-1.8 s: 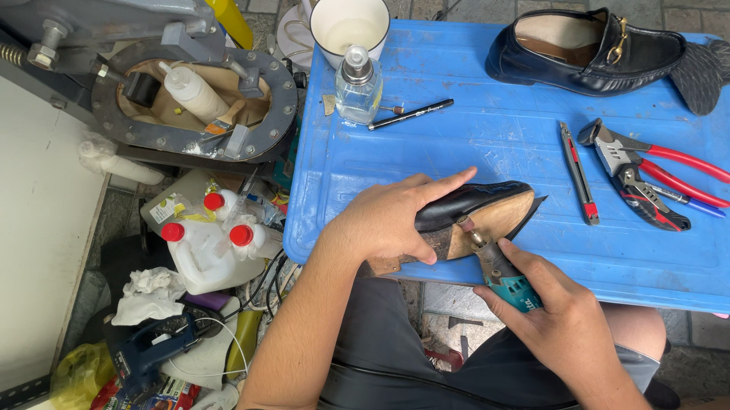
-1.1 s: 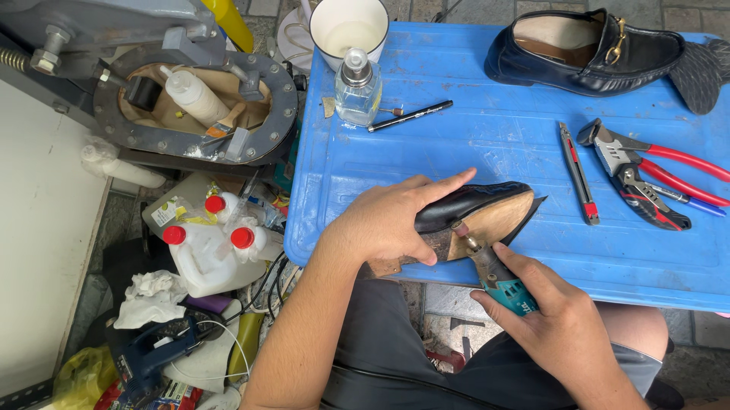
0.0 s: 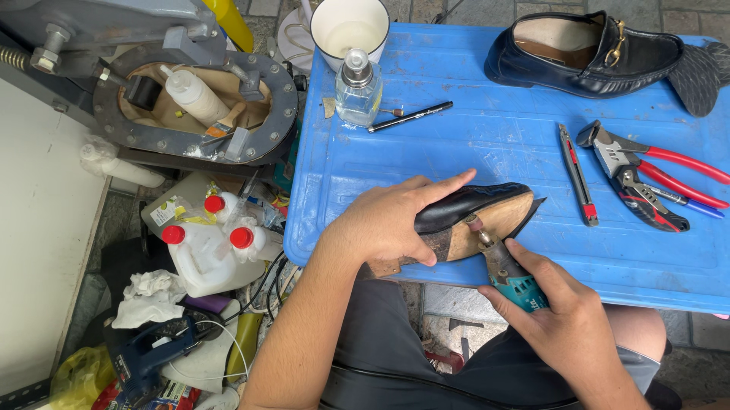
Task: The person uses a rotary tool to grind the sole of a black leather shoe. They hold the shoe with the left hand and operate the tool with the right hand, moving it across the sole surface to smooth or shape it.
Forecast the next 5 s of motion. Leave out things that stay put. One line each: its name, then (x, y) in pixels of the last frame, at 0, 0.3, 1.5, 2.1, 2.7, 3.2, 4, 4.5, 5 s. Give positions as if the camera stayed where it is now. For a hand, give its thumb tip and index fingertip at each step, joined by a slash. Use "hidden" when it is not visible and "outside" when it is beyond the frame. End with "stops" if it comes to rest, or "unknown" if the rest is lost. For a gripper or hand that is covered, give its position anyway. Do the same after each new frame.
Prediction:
teal rotary tool: (518, 287) (518, 285) (515, 297) (512, 298) (515, 298) (529, 290) (523, 294) (533, 293) (534, 291)
right hand: (485, 296)/(511, 243) (483, 293)/(512, 240) (482, 305)/(509, 251) (481, 305)/(509, 251) (483, 301)/(511, 248) (492, 294)/(528, 247) (489, 300)/(519, 249) (497, 297)/(530, 247) (498, 296)/(532, 247)

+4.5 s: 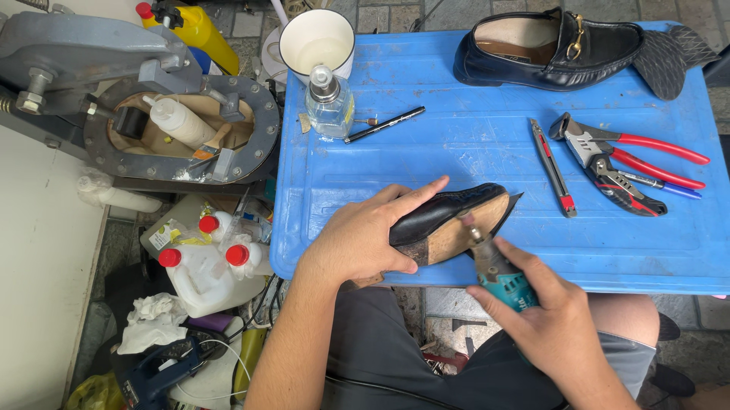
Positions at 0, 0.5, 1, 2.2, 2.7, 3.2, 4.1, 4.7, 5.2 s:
black leather shoe with exposed tan sole: (424, 230) (424, 231) (422, 230) (420, 257) (419, 252) stops
teal rotary tool: (508, 286) (509, 284) (501, 288) (506, 329) (484, 330) (506, 317) (500, 318) (517, 317) (513, 316)
left hand: (408, 280)/(446, 180) (409, 281)/(446, 180) (406, 281)/(444, 181) (422, 304)/(433, 227) (420, 296)/(433, 222) (422, 295)/(434, 220) stops
right hand: (474, 293)/(502, 241) (475, 292)/(504, 241) (468, 296)/(494, 243) (480, 331)/(511, 284) (452, 330)/(485, 282) (476, 316)/(510, 271) (471, 315)/(507, 275) (496, 317)/(523, 275) (492, 312)/(518, 272)

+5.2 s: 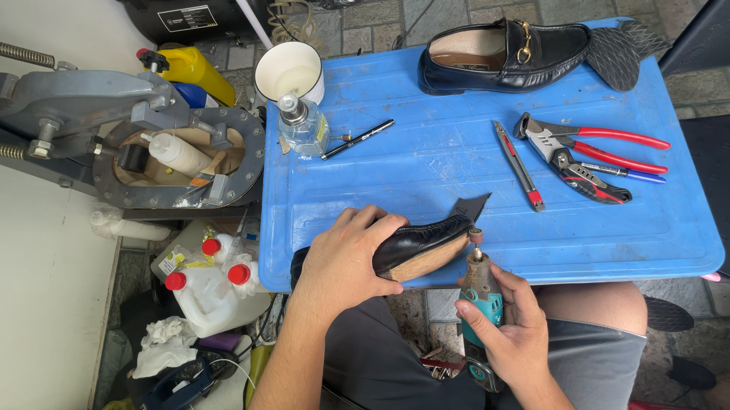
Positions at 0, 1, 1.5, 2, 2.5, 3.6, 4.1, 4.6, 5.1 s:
teal rotary tool: (482, 309) (484, 301) (477, 297) (465, 296) (468, 293) (455, 301) (462, 294) (451, 300) (452, 298)
right hand: (462, 307)/(485, 267) (462, 301)/(482, 262) (450, 297)/(472, 255) (441, 302)/(466, 257) (441, 295)/(469, 253) (432, 304)/(457, 259) (433, 297)/(461, 254) (425, 304)/(451, 258) (424, 301)/(452, 255)

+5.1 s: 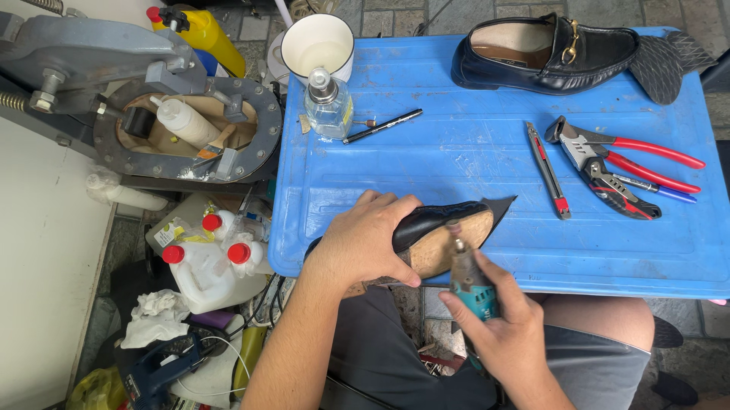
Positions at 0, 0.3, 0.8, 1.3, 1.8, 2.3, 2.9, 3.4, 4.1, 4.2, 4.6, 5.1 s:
black leather shoe with exposed tan sole: (407, 243) (407, 243) (418, 238) stops
teal rotary tool: (474, 297) (483, 294) (523, 297) (508, 293) (502, 289) (497, 288) (499, 286) (516, 289) (494, 289) (494, 288) (494, 287) (526, 269)
left hand: (411, 291)/(416, 210) (412, 291)/(417, 209) (417, 283)/(422, 203) (432, 279)/(432, 190) (429, 280)/(431, 188) (428, 282)/(431, 189) (428, 281)/(431, 188) stops
right hand: (445, 299)/(478, 254) (452, 294)/(486, 252) (492, 301)/(526, 253) (475, 298)/(507, 249) (469, 296)/(498, 246) (464, 295)/(494, 245) (466, 292)/(497, 243) (487, 299)/(505, 244) (467, 299)/(484, 249) (466, 298)/(483, 245) (468, 299)/(483, 245) (508, 292)/(501, 235)

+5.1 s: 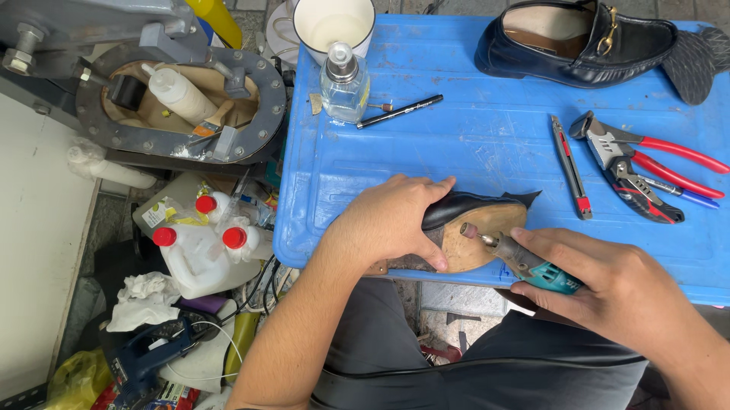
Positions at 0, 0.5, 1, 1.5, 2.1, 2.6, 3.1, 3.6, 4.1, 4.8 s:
black leather shoe with exposed tan sole: (436, 232) (434, 230) (434, 230) (435, 230) (434, 229) (435, 230) (433, 231) (435, 234) (434, 235) (451, 238)
teal rotary tool: (546, 273) (534, 261) (533, 260) (536, 265) (530, 267) (533, 266) (540, 263) (532, 274) (593, 297) (546, 312)
left hand: (437, 277)/(450, 180) (434, 275)/(447, 178) (436, 277)/(449, 177) (436, 277)/(449, 177) (436, 278)/(449, 178) (436, 277)/(448, 179) (435, 279)/(449, 180) (434, 283)/(452, 184) (448, 283)/(452, 195) (475, 260)/(496, 199)
right hand: (524, 296)/(522, 236) (510, 284)/(502, 224) (510, 281)/(502, 224) (512, 284)/(512, 230) (506, 286)/(507, 228) (512, 288)/(508, 229) (518, 286)/(512, 229) (507, 295)/(498, 231) (574, 296)/(583, 242) (567, 313)/(578, 250)

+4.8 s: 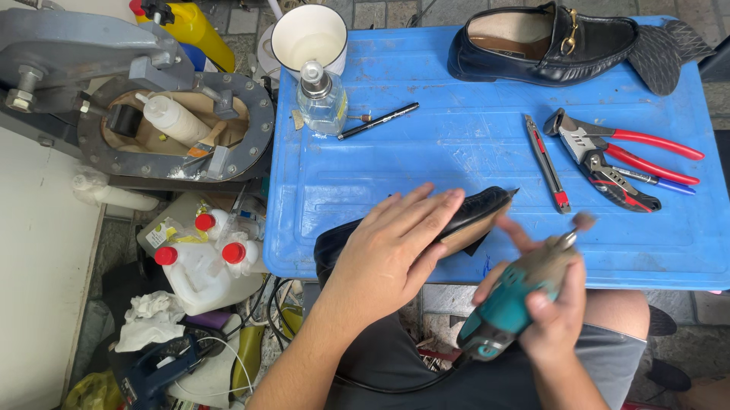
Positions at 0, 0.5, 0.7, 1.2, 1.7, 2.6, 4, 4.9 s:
black leather shoe with exposed tan sole: (420, 231) (425, 234) (423, 233) (412, 242) (408, 246) stops
teal rotary tool: (516, 296) (536, 283) (536, 283) (532, 293) (508, 308) (501, 297) (484, 303) (521, 311)
left hand: (445, 251)/(457, 192) (507, 212)/(468, 210) (501, 192)/(469, 201) (431, 283)/(439, 194) (424, 296)/(440, 195) (421, 298)/(435, 194) (423, 297)/(434, 190) (419, 292)/(411, 213)
right hand: (533, 295)/(544, 236) (566, 262)/(554, 217) (564, 262)/(552, 219) (510, 285)/(532, 244) (488, 311)/(510, 264) (480, 303)/(501, 252) (463, 315)/(481, 257) (501, 316)/(530, 260)

